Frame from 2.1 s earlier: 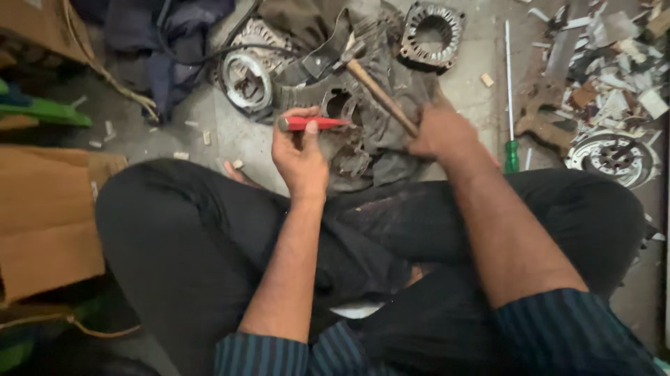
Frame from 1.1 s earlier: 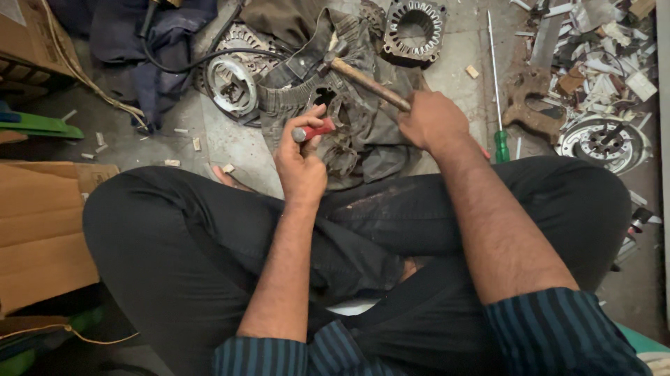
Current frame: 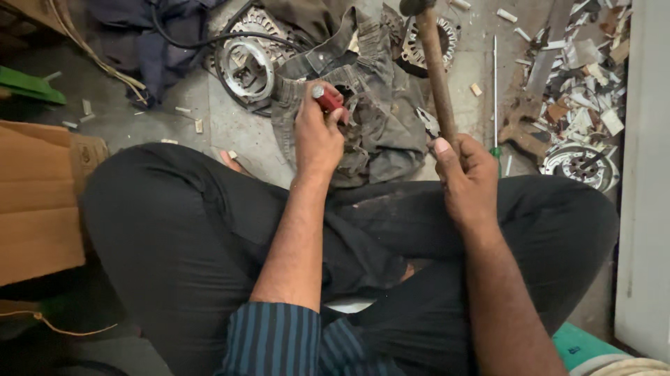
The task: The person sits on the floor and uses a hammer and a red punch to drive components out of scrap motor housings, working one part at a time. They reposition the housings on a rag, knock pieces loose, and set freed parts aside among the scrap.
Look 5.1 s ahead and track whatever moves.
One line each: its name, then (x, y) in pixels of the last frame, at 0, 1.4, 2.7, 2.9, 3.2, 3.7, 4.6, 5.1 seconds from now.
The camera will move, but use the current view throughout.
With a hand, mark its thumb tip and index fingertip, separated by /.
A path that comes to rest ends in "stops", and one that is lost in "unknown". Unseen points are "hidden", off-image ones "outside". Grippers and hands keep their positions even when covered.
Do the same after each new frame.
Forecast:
wooden-handled hammer: (438, 75) (413, 85) (517, 89) (522, 94) (509, 100) (503, 107) (492, 96) (478, 110)
red punch: (330, 101) (336, 93) (323, 97) (297, 94) (316, 101) (320, 97) (341, 101) (317, 98)
left hand: (337, 111)/(332, 92) (335, 100)/(332, 90) (320, 96)/(311, 86) (296, 83)/(293, 75) (329, 103)/(316, 94) (336, 104)/(321, 94) (353, 104)/(335, 103) (333, 108)/(316, 97)
right hand: (441, 145)/(433, 151) (460, 157)/(464, 163) (543, 154)/(541, 158) (537, 161)/(532, 168) (528, 167)/(530, 183) (521, 169)/(523, 176) (502, 148)/(513, 144) (498, 172)/(503, 188)

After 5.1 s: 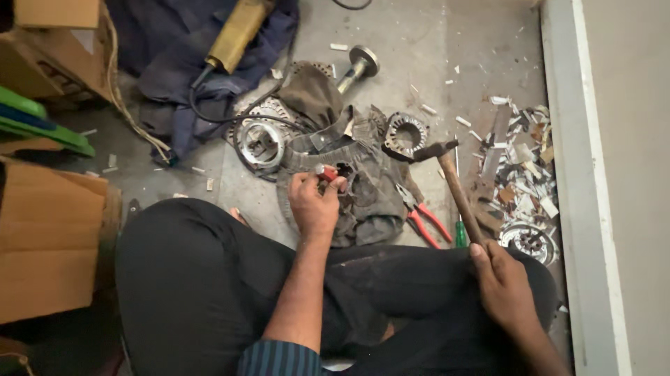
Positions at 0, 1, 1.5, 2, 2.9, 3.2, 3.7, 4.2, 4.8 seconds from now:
wooden-handled hammer: (459, 196) (426, 184) (378, 158) (382, 154) (378, 161) (377, 160) (378, 163) (375, 162) (397, 136)
red punch: (331, 174) (318, 176) (326, 180) (325, 177) (326, 171) (328, 174) (328, 174) (315, 189) (325, 165)
dark metal motor housing: (344, 174) (342, 181) (343, 182) (344, 184) (346, 186) (345, 189) (346, 190) (348, 194) (349, 172)
left hand: (343, 183)/(330, 174) (330, 176)/(321, 173) (341, 190)/(334, 172) (343, 186)/(334, 176) (342, 176)/(324, 171) (341, 179)/(322, 178) (343, 179)/(323, 178) (336, 193)/(316, 195) (339, 178)/(330, 162)
right hand: (476, 247)/(481, 262) (443, 227)/(445, 228) (367, 197)/(382, 188) (369, 196)/(380, 186) (369, 199)/(381, 193) (369, 199)/(381, 194) (367, 204)/(382, 195) (370, 205)/(380, 195) (372, 190)/(389, 175)

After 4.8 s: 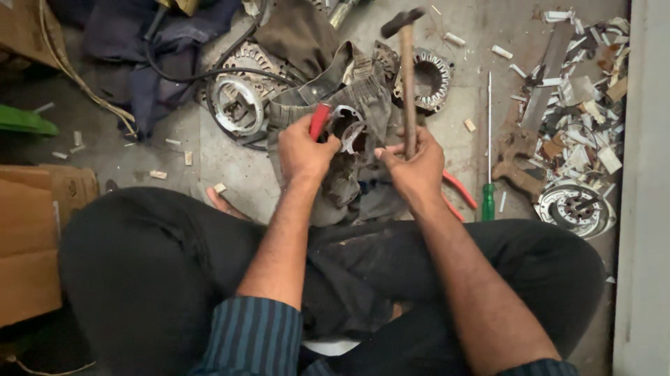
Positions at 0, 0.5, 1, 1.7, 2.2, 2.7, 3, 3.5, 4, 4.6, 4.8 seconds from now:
wooden-handled hammer: (408, 78) (424, 83) (455, 72) (466, 139) (481, 136) (511, 162) (500, 180) (473, 196) (466, 215) (507, 237) (499, 241)
red punch: (318, 122) (292, 102) (315, 148) (335, 165) (377, 176) (377, 157) (379, 155) (383, 151) (380, 151) (374, 152) (385, 164)
left hand: (336, 137)/(325, 117) (313, 98)/(311, 93) (322, 146)/(315, 134) (333, 160)/(338, 150) (398, 192)/(414, 181) (399, 168)/(415, 154) (400, 161)/(411, 147) (388, 157)/(403, 139) (384, 157)/(396, 140) (375, 159)/(387, 143) (386, 171)/(403, 156)
right hand: (377, 150)/(399, 130) (388, 131)/(403, 124) (417, 132)/(425, 122) (442, 197)/(440, 190) (461, 195)/(456, 190) (488, 227)/(473, 217) (475, 245)/(461, 235) (463, 264)/(446, 246) (457, 291)/(444, 276) (452, 287)/(446, 277) (453, 297)/(456, 269)

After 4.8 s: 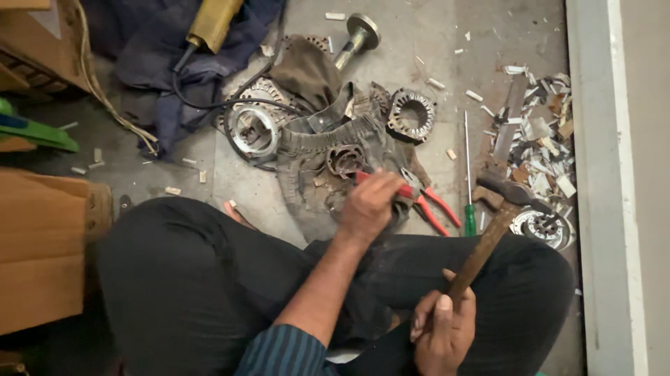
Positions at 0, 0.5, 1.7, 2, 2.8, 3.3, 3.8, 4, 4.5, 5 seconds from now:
wooden-handled hammer: (485, 248) (483, 244) (401, 235) (385, 234) (424, 226) (564, 306) (532, 254) (522, 247) (459, 229) (424, 229)
red punch: (384, 185) (377, 179) (368, 176) (367, 175) (370, 176) (379, 183) (375, 180) (375, 178) (372, 179) (370, 176)
left hand: (384, 191)/(400, 178) (385, 187)/(396, 173) (371, 182)/(384, 168) (365, 181)/(376, 165) (373, 185)/(382, 168) (384, 194)/(399, 180) (385, 189)/(398, 173) (385, 187)/(397, 171) (381, 184)/(391, 170) (374, 182)/(386, 168)
right hand: (449, 299)/(449, 275) (448, 290)/(447, 275) (557, 344)/(525, 330) (399, 279)/(384, 284) (415, 274)/(402, 276) (527, 312)/(497, 308) (509, 282)/(479, 290) (499, 278)/(472, 287) (448, 271)/(428, 281) (417, 275)/(403, 287)

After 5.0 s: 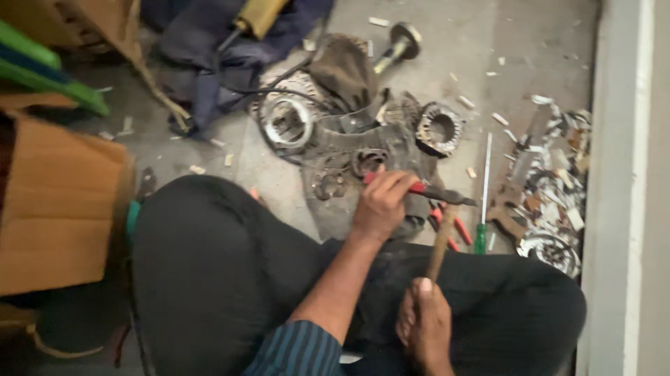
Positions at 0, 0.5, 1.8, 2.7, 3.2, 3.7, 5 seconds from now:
wooden-handled hammer: (441, 242) hidden (493, 257) (438, 246) (437, 247) (485, 250) (471, 242)
red punch: (396, 183) (396, 184) (396, 185) (392, 177) (384, 180) (403, 193) (337, 148)
left hand: (399, 190)/(413, 177) (396, 194)/(409, 182) (405, 194)/(415, 182) (394, 186)/(407, 172) (391, 186)/(403, 172) (404, 202)/(422, 192) (344, 122)/(338, 118)
right hand: (428, 286)/(412, 297) (438, 297)/(436, 297) (471, 286)/(445, 293) (431, 285)/(416, 292) (437, 286)/(425, 301) (458, 287)/(436, 294) (457, 275)/(437, 285)

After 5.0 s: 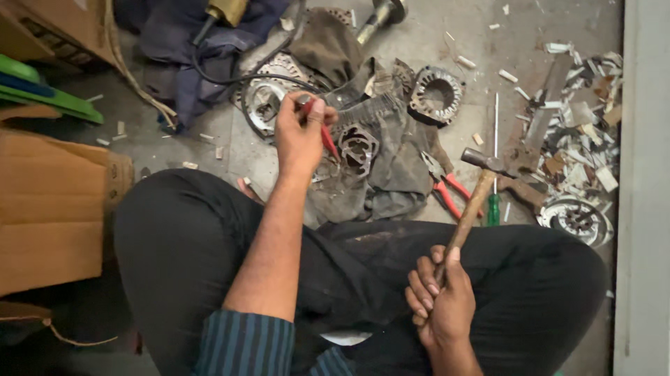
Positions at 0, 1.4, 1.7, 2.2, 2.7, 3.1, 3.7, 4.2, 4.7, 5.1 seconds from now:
wooden-handled hammer: (470, 212) (464, 202) (456, 202) (458, 206) (457, 208) (455, 207) (449, 205) (461, 200) (494, 193) (477, 166)
red punch: (321, 127) (315, 123) (317, 134) (311, 152) (306, 153) (314, 157) (339, 156) (370, 150) (387, 139) (399, 127)
dark metal motor housing: (356, 148) (348, 143) (347, 144) (347, 144) (347, 144) (352, 146) (373, 150) (379, 156) hidden hidden
left hand: (324, 98)/(319, 96) (342, 97)/(335, 102) (305, 102)/(314, 107) (304, 139)/(303, 133) (301, 144)/(295, 138) (317, 152)/(305, 147) (346, 160)/(337, 152) (383, 156)/(379, 142) (386, 144)/(394, 131) (392, 136)/(403, 115)
right hand: (457, 248)/(436, 261) (453, 244)/(430, 256) (449, 243)/(427, 255) (451, 247)/(427, 259) (450, 247)/(426, 260) (449, 245)/(426, 257) (444, 243)/(423, 256) (449, 246)/(427, 257) (470, 253)/(459, 245) (477, 235)/(495, 200)

